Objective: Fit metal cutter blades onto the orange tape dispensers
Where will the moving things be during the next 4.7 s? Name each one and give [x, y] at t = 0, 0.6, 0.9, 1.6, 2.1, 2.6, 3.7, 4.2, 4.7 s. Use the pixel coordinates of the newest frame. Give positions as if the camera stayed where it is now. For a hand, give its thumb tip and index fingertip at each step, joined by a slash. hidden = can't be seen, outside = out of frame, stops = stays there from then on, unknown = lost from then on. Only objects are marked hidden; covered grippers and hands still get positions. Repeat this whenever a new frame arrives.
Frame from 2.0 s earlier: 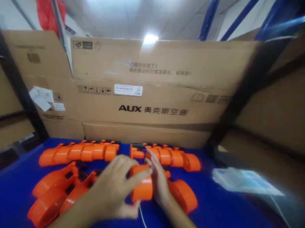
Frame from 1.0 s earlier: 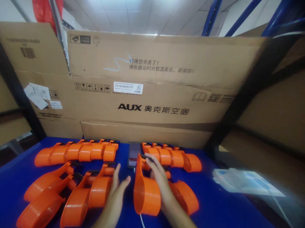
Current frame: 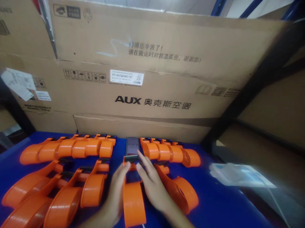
orange tape dispenser: [134, 196] [135, 203] [135, 203] [132, 204] [128, 203] [123, 203] [133, 207] [133, 209] [130, 204]
dark metal cutter plate: [132, 158] [135, 160] [134, 160] [129, 158] [128, 158] [126, 158] [132, 167] [132, 168] [128, 165]
right hand: [138, 163]/[136, 151] [141, 172]/[145, 182] [142, 172]/[147, 183] [138, 170]/[143, 181] [150, 179]/[145, 174] [154, 198]/[147, 189] [143, 177]/[139, 165] [143, 177]/[137, 167] [141, 179]/[134, 161]

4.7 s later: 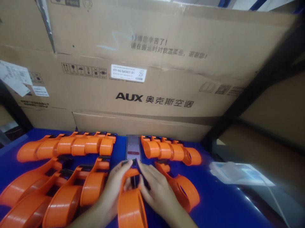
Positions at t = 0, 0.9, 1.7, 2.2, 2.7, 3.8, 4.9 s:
orange tape dispenser: [132, 203] [133, 205] [132, 207] [130, 205] [127, 206] [123, 199] [129, 197]
left hand: [133, 160]/[131, 169] [137, 164]/[136, 169] [137, 166]/[136, 170] [135, 164]/[131, 169] [128, 158]/[127, 179] [123, 166]/[123, 160] [129, 168]/[130, 163]
right hand: [142, 177]/[135, 159] [143, 179]/[136, 164] [148, 173]/[143, 167] [145, 166]/[141, 167] [151, 166]/[146, 157] [141, 166]/[137, 159] [137, 162]/[136, 163]

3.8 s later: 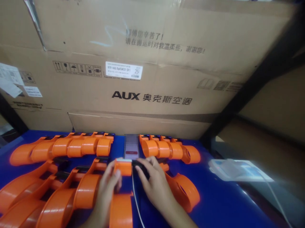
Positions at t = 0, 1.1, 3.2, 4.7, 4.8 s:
orange tape dispenser: [121, 201] [127, 198] [119, 199] [138, 200] [135, 201]
left hand: [120, 167]/[121, 161] [127, 168]/[128, 163] [115, 165]/[117, 162] [130, 222]/[148, 198] [129, 224]/[144, 192]
right hand: [139, 166]/[135, 159] [134, 163]/[134, 163] [132, 179]/[132, 186] [145, 158]/[143, 160] [148, 157]/[143, 156]

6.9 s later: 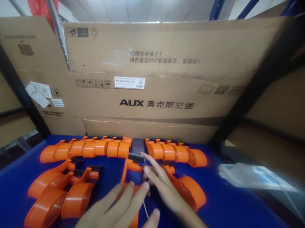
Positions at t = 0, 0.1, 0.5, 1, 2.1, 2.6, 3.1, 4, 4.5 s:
orange tape dispenser: [132, 190] [138, 190] [145, 194] [139, 194] hidden [125, 186] [130, 191] [141, 201] [139, 203]
dark metal cutter plate: [136, 157] [142, 156] [146, 154] [141, 156] hidden [125, 146] [131, 152] [141, 163] [140, 163]
left hand: [136, 211]/[157, 207] [145, 213]/[166, 210] [141, 158]/[142, 151] [140, 158]/[141, 160] unknown
right hand: [145, 165]/[141, 153] [145, 167]/[143, 152] [146, 162]/[142, 154] [147, 168]/[151, 177] [137, 179]/[135, 176] [136, 194]/[135, 195] [122, 222]/[122, 205] [149, 172]/[146, 161] [150, 173]/[145, 163]

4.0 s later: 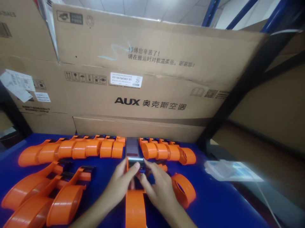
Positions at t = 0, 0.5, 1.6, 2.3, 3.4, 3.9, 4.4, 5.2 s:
orange tape dispenser: [136, 202] [134, 204] [137, 202] [132, 204] [130, 205] [131, 206] [128, 203] [126, 198]
dark metal cutter plate: [136, 163] [136, 163] [132, 162] [131, 162] [129, 159] [131, 162] [135, 162] [139, 176]
left hand: [138, 163]/[139, 166] [139, 163]/[139, 164] [138, 161]/[138, 161] [136, 160]/[137, 164] [132, 158]/[131, 166] [136, 161]/[135, 165] [129, 153]/[130, 162] [120, 149]/[124, 162]
right hand: [143, 172]/[141, 161] [145, 173]/[141, 163] [143, 173]/[138, 157] [142, 173]/[139, 160] [143, 165]/[141, 167] [144, 164]/[141, 158] [143, 167]/[138, 159] [149, 178]/[143, 176]

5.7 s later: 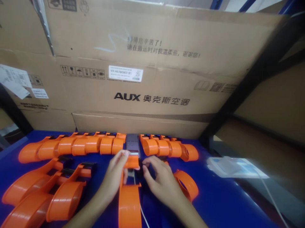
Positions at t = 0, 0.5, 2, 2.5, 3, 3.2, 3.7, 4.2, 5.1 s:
orange tape dispenser: [130, 198] [140, 201] hidden [111, 185] [126, 187] [129, 177] [117, 182] [90, 196] [106, 201]
orange tape dispenser: [66, 197] [66, 197] [66, 197] [66, 197] [66, 197] [66, 197] [66, 197] [66, 197] [81, 172]
left hand: [128, 150]/[130, 158] [144, 168]/[142, 162] unknown
right hand: [146, 165]/[143, 166] [146, 160]/[145, 160] [142, 163]/[141, 163] [138, 159]/[135, 160] [132, 226]/[132, 170] [133, 202]/[134, 162] [132, 206]/[129, 165] [144, 175]/[136, 168] [145, 173]/[139, 162]

